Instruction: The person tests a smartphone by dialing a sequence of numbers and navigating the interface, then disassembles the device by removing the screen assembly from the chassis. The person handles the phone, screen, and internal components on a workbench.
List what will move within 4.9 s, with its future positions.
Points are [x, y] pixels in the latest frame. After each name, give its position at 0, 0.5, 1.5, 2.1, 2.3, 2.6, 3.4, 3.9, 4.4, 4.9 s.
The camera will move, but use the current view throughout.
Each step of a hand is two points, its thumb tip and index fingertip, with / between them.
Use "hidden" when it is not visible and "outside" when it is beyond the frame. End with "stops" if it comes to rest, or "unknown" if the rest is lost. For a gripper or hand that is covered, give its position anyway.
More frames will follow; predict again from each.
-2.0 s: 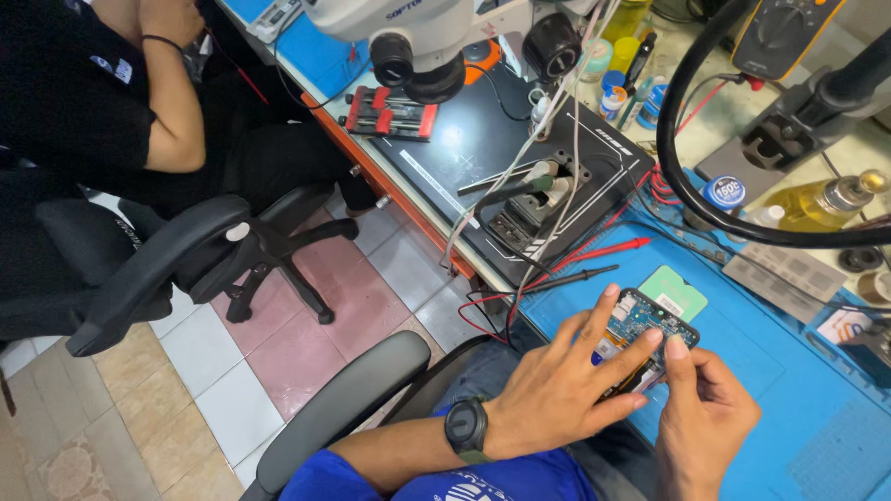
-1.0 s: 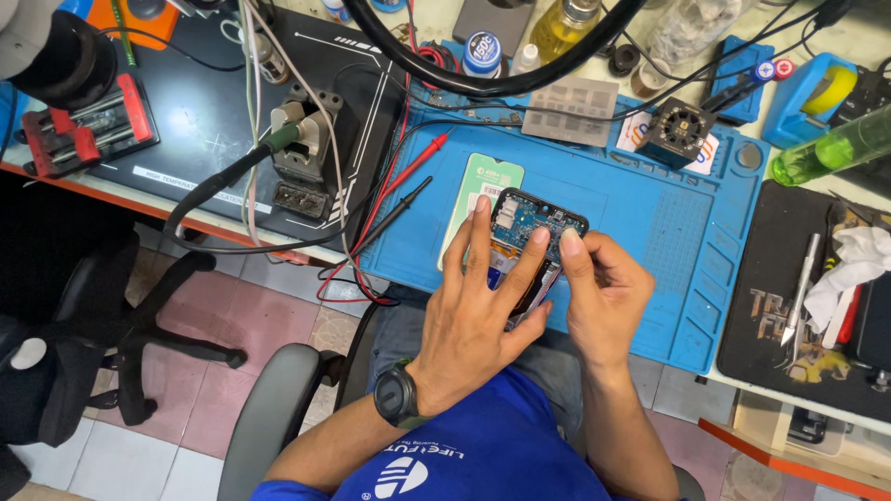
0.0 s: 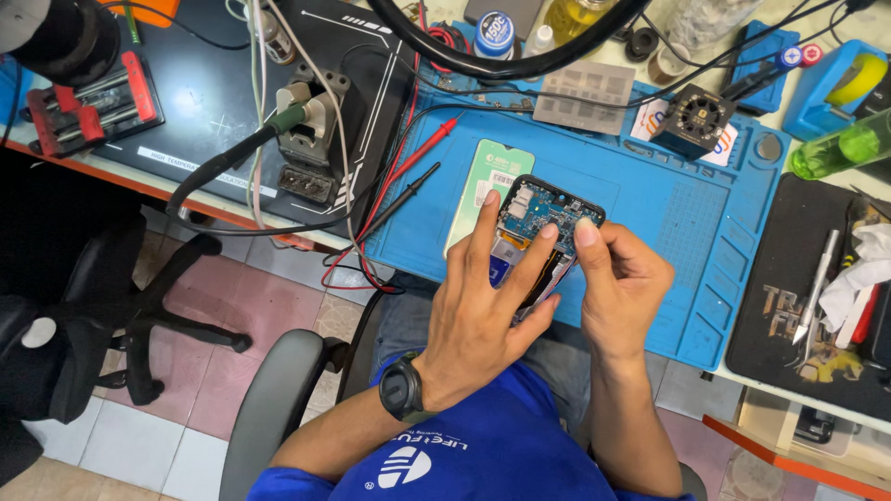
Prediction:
opened smartphone chassis: [536, 246] [523, 269] [519, 287] [526, 286] [530, 275] [539, 266] [555, 294] [549, 304] [574, 277] [578, 244]
left hand: [552, 301]/[549, 232] [548, 322]/[532, 243] [513, 245]/[510, 233] [508, 245]/[504, 228] [514, 232]/[510, 215] [514, 222]/[508, 204] [542, 246]/[552, 224] [545, 269]/[550, 235] [584, 315]/[555, 234] [598, 283]/[575, 207]
right hand: [584, 230]/[573, 232] [563, 249]/[557, 260] [543, 320]/[540, 287] [561, 319]/[557, 283] [573, 308]/[567, 279] [645, 304]/[601, 290] [592, 338]/[591, 308] [576, 340]/[576, 313] [582, 312]/[596, 283] [546, 321]/[574, 278]

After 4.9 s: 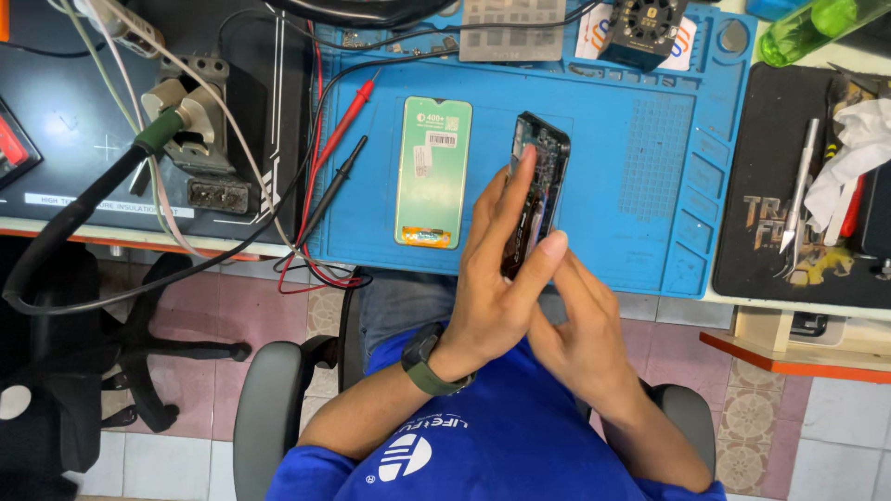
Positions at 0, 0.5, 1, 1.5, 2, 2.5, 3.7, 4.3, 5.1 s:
opened smartphone chassis: [533, 202] [607, 142] [583, 188] [575, 182] [540, 175] [564, 204] [575, 227] [535, 173] [549, 202]
left hand: [560, 243]/[521, 162] [522, 110]/[653, 95] [497, 172]/[621, 129] [490, 173]/[608, 125] [436, 147]/[582, 106] [464, 185]/[582, 156] [490, 195]/[616, 169] [457, 151]/[565, 106] [512, 201]/[550, 144]
right hand: [517, 289]/[538, 237] [751, 264]/[752, 239] [551, 332]/[561, 234] [505, 345]/[503, 238] [526, 352]/[525, 274] [520, 346]/[517, 254] [683, 222]/[701, 151] [539, 333]/[522, 269] [558, 277]/[577, 209]

